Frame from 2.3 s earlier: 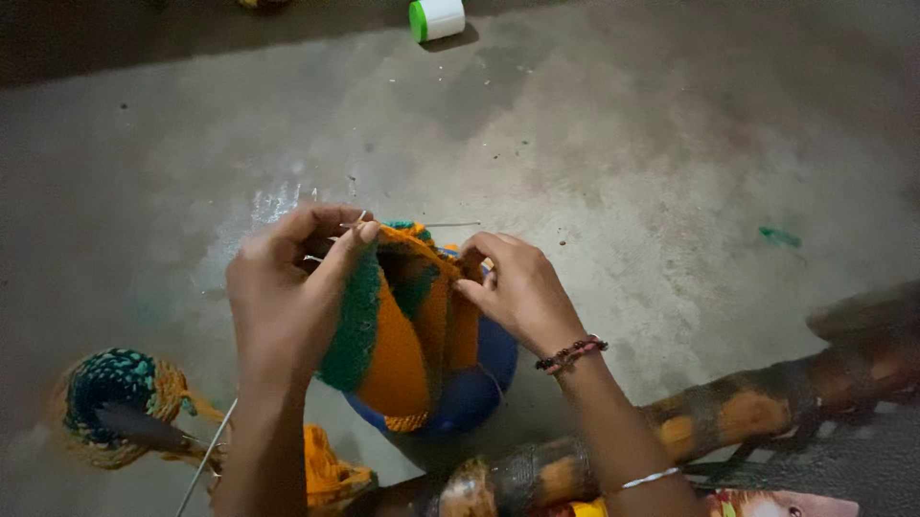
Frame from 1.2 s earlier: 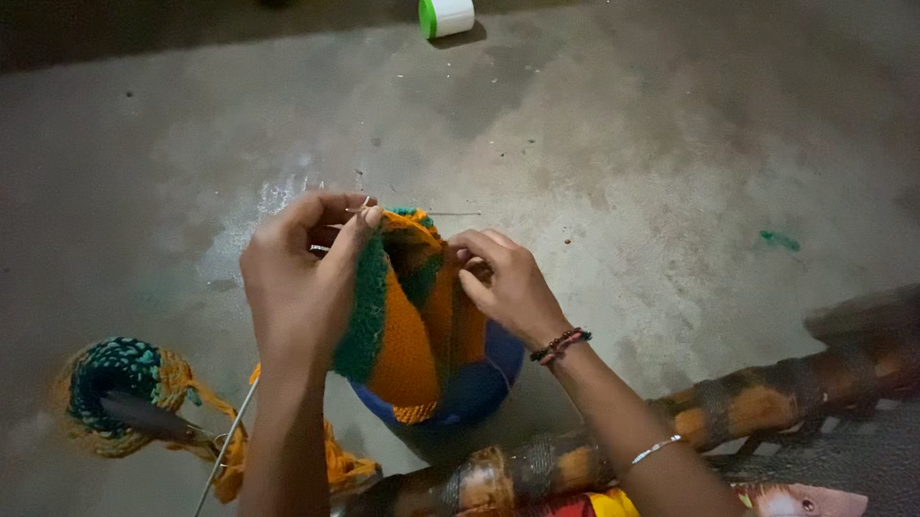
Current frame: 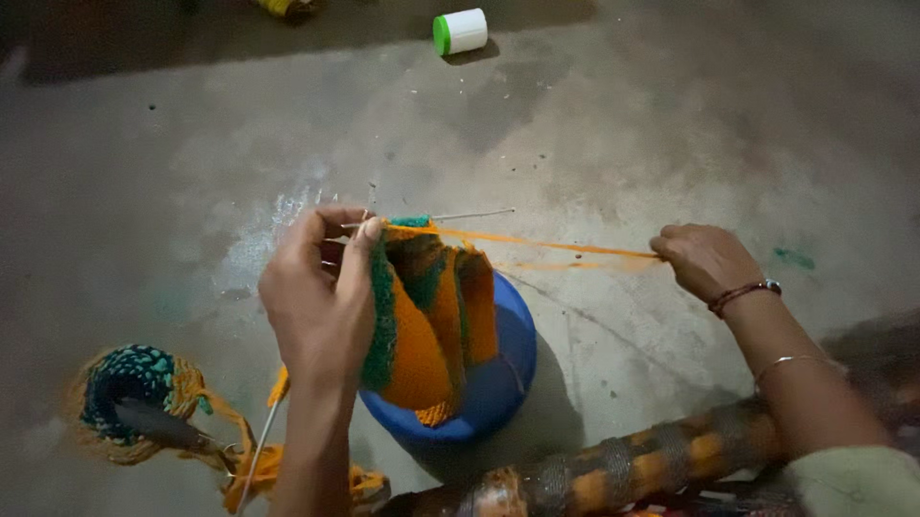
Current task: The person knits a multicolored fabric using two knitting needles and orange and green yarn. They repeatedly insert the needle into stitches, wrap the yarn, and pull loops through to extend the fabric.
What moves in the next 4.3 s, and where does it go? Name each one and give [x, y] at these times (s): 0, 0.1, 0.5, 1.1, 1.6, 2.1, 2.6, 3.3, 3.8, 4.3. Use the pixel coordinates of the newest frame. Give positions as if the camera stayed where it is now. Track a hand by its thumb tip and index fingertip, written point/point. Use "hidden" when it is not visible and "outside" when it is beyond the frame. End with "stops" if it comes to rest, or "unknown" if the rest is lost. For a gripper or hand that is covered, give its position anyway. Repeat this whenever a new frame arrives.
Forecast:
orange and green knitted fabric: [424, 319] [410, 314] [422, 311] [433, 314] [430, 320] [422, 332] [421, 342] [425, 312] [422, 312] [415, 317]
metal knitting needle: [282, 385] [309, 236] [274, 392] [278, 440] [282, 407] [215, 436] [337, 328] [366, 268] [385, 231] [201, 393]
metal knitting needle: [434, 217] [389, 212] [427, 212] [438, 216] [434, 215] [449, 240] [494, 232] [456, 227] [495, 217] [511, 209]
orange yarn strand: [539, 244] [527, 247] [520, 294] [434, 225] [455, 229] [464, 247] [483, 250] [481, 238] [495, 227] [478, 225]
left hand: [369, 223]/[367, 222] [332, 213]/[331, 209] [378, 218]/[376, 212] [413, 227]/[406, 214] [427, 255]/[417, 243] [422, 270]/[423, 246] [400, 277]/[409, 260] [373, 217]/[368, 219] [376, 246]/[381, 227] [375, 246]/[380, 235]
right hand: [671, 254]/[665, 257] [695, 263]/[695, 267] [714, 293]/[716, 262] [446, 232]/[451, 235] [469, 224]/[464, 241] [468, 249]/[454, 228] [451, 259]/[469, 256] [440, 226]/[454, 237] [462, 220]/[467, 227] [455, 233]/[468, 223]

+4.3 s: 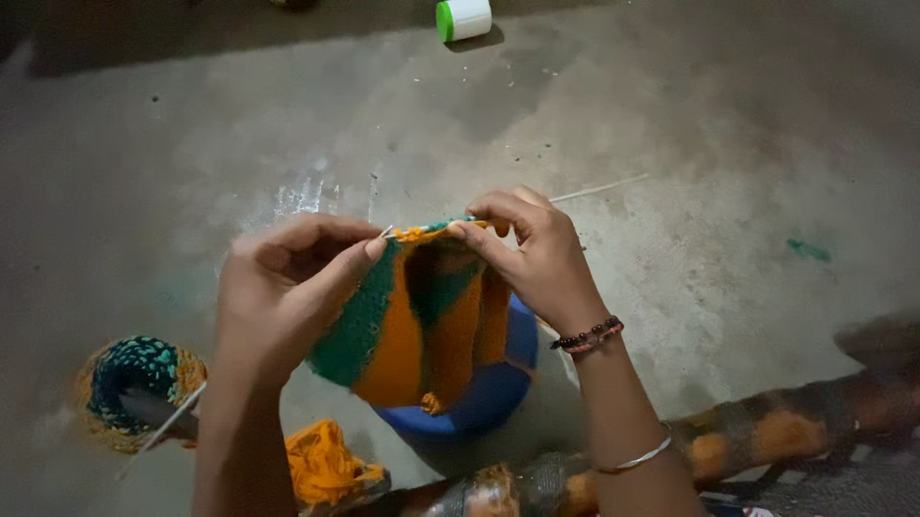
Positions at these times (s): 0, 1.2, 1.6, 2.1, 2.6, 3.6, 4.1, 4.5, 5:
orange and green knitted fabric: [414, 316] [433, 323] [427, 321] [417, 338] [430, 344] [448, 302] [439, 301] [430, 311] [434, 308]
metal knitting needle: [201, 391] hidden [389, 223] [419, 232] [363, 318] [408, 230] [408, 218] [384, 212] [221, 341]
metal knitting needle: [510, 208] [444, 227] [447, 221] [461, 223] [457, 246] [506, 223] [497, 216] [503, 209] [550, 188]
orange yarn strand: [477, 224] [446, 237] [435, 244] [411, 258] [443, 252] [496, 220] [505, 219] [444, 215] [440, 234]
left hand: [373, 246]/[379, 235] [405, 248]/[410, 230] [396, 238]/[393, 219] [412, 250]/[413, 235] [406, 265]/[420, 245] [411, 248]/[426, 184] [404, 237]/[405, 206] [378, 235]/[380, 216] [385, 260]/[392, 232]
right hand: [454, 232]/[467, 223] [466, 244]/[471, 243] [464, 249]/[461, 253] [419, 276]/[425, 273] [459, 253]/[449, 252] [460, 208]/[469, 225] [464, 205]/[468, 221] [456, 217]/[459, 214] [459, 231]/[461, 217]

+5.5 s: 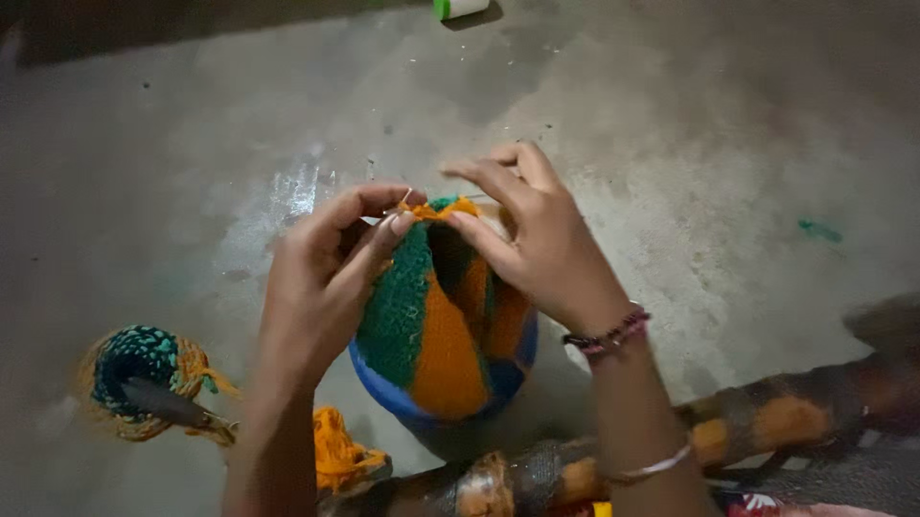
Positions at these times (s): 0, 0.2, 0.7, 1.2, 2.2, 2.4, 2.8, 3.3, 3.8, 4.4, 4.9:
orange and green knitted fabric: [440, 309] [443, 314] [440, 321] [427, 329] [442, 295] [444, 294] [436, 304] [440, 298] [434, 324] [418, 347] [437, 334]
metal knitting needle: [402, 201] [248, 402] [327, 310] [402, 222] [390, 280] [241, 405] [248, 402] [240, 316] [233, 429] [281, 378] [381, 306]
metal knitting needle: [460, 200] [457, 204] [448, 215] [496, 198] [501, 200] [510, 196] [521, 177] [547, 171] [484, 210] [477, 213] [470, 216]
orange yarn strand: [453, 211] [440, 215] [449, 222] [477, 214] [494, 205] [504, 202] [508, 193] [510, 199] [500, 216] [410, 227] [532, 305]
left hand: [406, 220]/[414, 190] [415, 237]/[423, 217] [415, 238]/[425, 218] [389, 239]/[409, 216] [412, 212]/[405, 190] [405, 216]/[402, 199] [390, 215]/[390, 196] [399, 236]/[399, 218] [415, 240]/[428, 209] [417, 228]/[420, 199] [419, 239]/[438, 218]
right hand: [456, 211]/[455, 190] [461, 211]/[466, 219] [459, 215]/[445, 186] [444, 221]/[466, 223] [455, 191]/[468, 212] [465, 191]/[472, 203] [468, 192]/[481, 189] [474, 206]/[489, 197] [460, 219]/[462, 212] [416, 247]/[421, 245] [468, 223]/[469, 225]

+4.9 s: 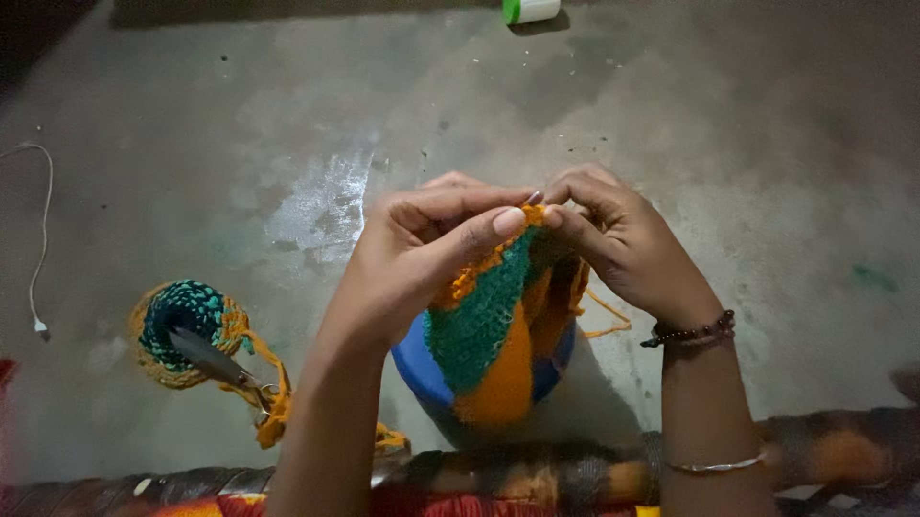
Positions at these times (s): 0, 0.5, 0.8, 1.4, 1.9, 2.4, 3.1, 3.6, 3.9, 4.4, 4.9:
orange and green knitted fabric: [503, 316] [508, 284] [511, 284] [517, 284] [498, 295] [502, 292] [501, 302] [503, 310] [502, 328] [495, 292] [513, 289]
metal knitting needle: [460, 280] [328, 314] [495, 189] [339, 356] [423, 266] [315, 270] [345, 325] [456, 268] [450, 292] [317, 301] [469, 240]
metal knitting needle: [546, 208] [593, 198] [586, 205] [590, 202] [588, 193] [626, 177] [507, 184] [551, 191] [548, 219] [586, 203] [587, 205]
orange yarn strand: [597, 302] [568, 201] [570, 202] [582, 203] [580, 201] [564, 205] [531, 201] [535, 213] [533, 226] [560, 204] [567, 200]
left hand: [509, 220]/[524, 204] [474, 176]/[469, 171] [495, 205]/[493, 147] [497, 207]/[508, 168] [469, 196]/[469, 178] [481, 230]/[485, 199] [497, 220]/[494, 200] [499, 224]/[505, 193] [502, 246]/[521, 212] [469, 198]/[459, 187] [493, 212]/[501, 149]
right hand: [547, 213]/[540, 218] [527, 193]/[554, 207] [532, 185]/[542, 204] [538, 181]/[542, 203] [539, 190]/[545, 194] [530, 212]/[543, 208] [552, 194]/[555, 212] [572, 223]/[556, 214] [546, 229]/[534, 225] [537, 200]/[554, 215] [537, 182]/[541, 203]

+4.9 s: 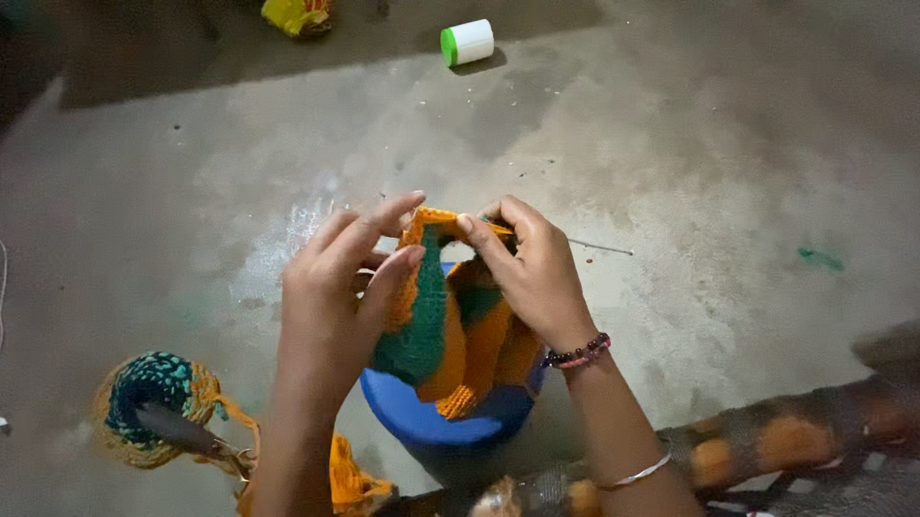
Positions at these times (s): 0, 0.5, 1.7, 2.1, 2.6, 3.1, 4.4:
orange and green knitted fabric: [453, 319] [441, 313] [453, 335] [439, 362] [457, 358] [445, 330] [450, 309]
metal knitting needle: [400, 280] [366, 308] [412, 228] [302, 388] [438, 252] [260, 376] [253, 437]
metal knitting needle: [515, 231] [509, 222] [451, 226] [481, 221] [488, 241] [514, 226] [525, 226]
orange yarn strand: [496, 228] [505, 223] [453, 238] [439, 256] [464, 249] [506, 236] [524, 228]
left hand: [419, 251]/[417, 194] [401, 233]/[405, 211] [418, 245]/[419, 221] [437, 269]/[437, 242] [426, 269]/[444, 243] [403, 244]/[395, 236] [403, 244]/[403, 221]
right hand: [464, 217]/[476, 234] [472, 212]/[474, 229] [478, 239]/[475, 236] [435, 291]/[431, 280] [473, 256]/[467, 246] [456, 242]/[507, 244] [475, 211]/[497, 233]

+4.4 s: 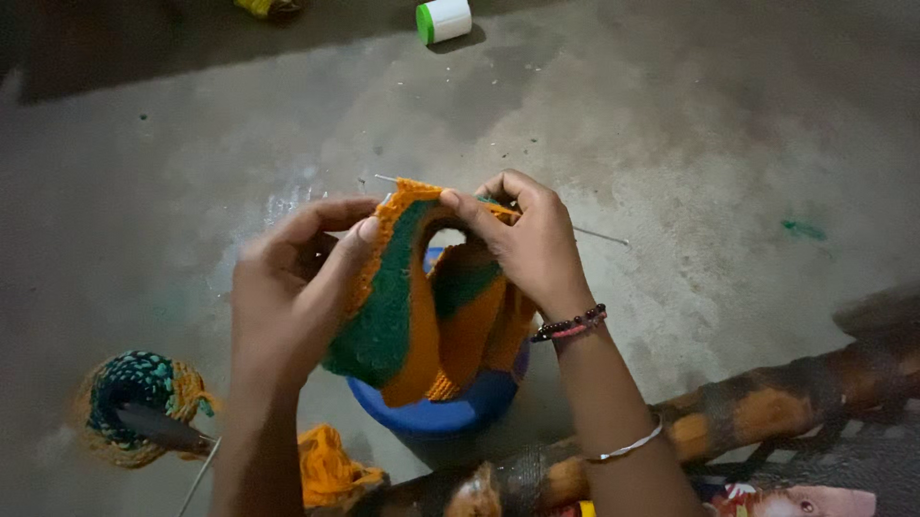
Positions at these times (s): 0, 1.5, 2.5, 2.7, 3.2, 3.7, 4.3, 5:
orange and green knitted fabric: [425, 299] [434, 325] [428, 344] [421, 336] [422, 304] [441, 296] [421, 297] [403, 324]
metal knitting needle: [218, 442] [395, 213] [375, 239] [383, 233] [235, 343] [408, 231] [251, 367] [209, 343]
metal knitting needle: [500, 210] [446, 216] [464, 224] [478, 214] [502, 226] [516, 225] [502, 223] [490, 226]
orange yarn strand: [499, 211] [449, 217] [460, 229] [468, 222] [486, 228] [501, 224] [478, 224] [475, 233]
left hand: [371, 233]/[371, 209] [392, 236]/[396, 208] [371, 239]/[401, 218] [362, 253]/[383, 235] [383, 222]/[374, 190] [418, 244]/[422, 176] [372, 231]/[380, 195] [359, 235]/[363, 220]
right hand: [447, 195]/[472, 217] [447, 237]/[449, 219] [430, 234]/[453, 236] [428, 231]/[467, 231] [438, 217]/[482, 237] [452, 202]/[483, 229] [432, 200]/[469, 230] [441, 227]/[457, 231]

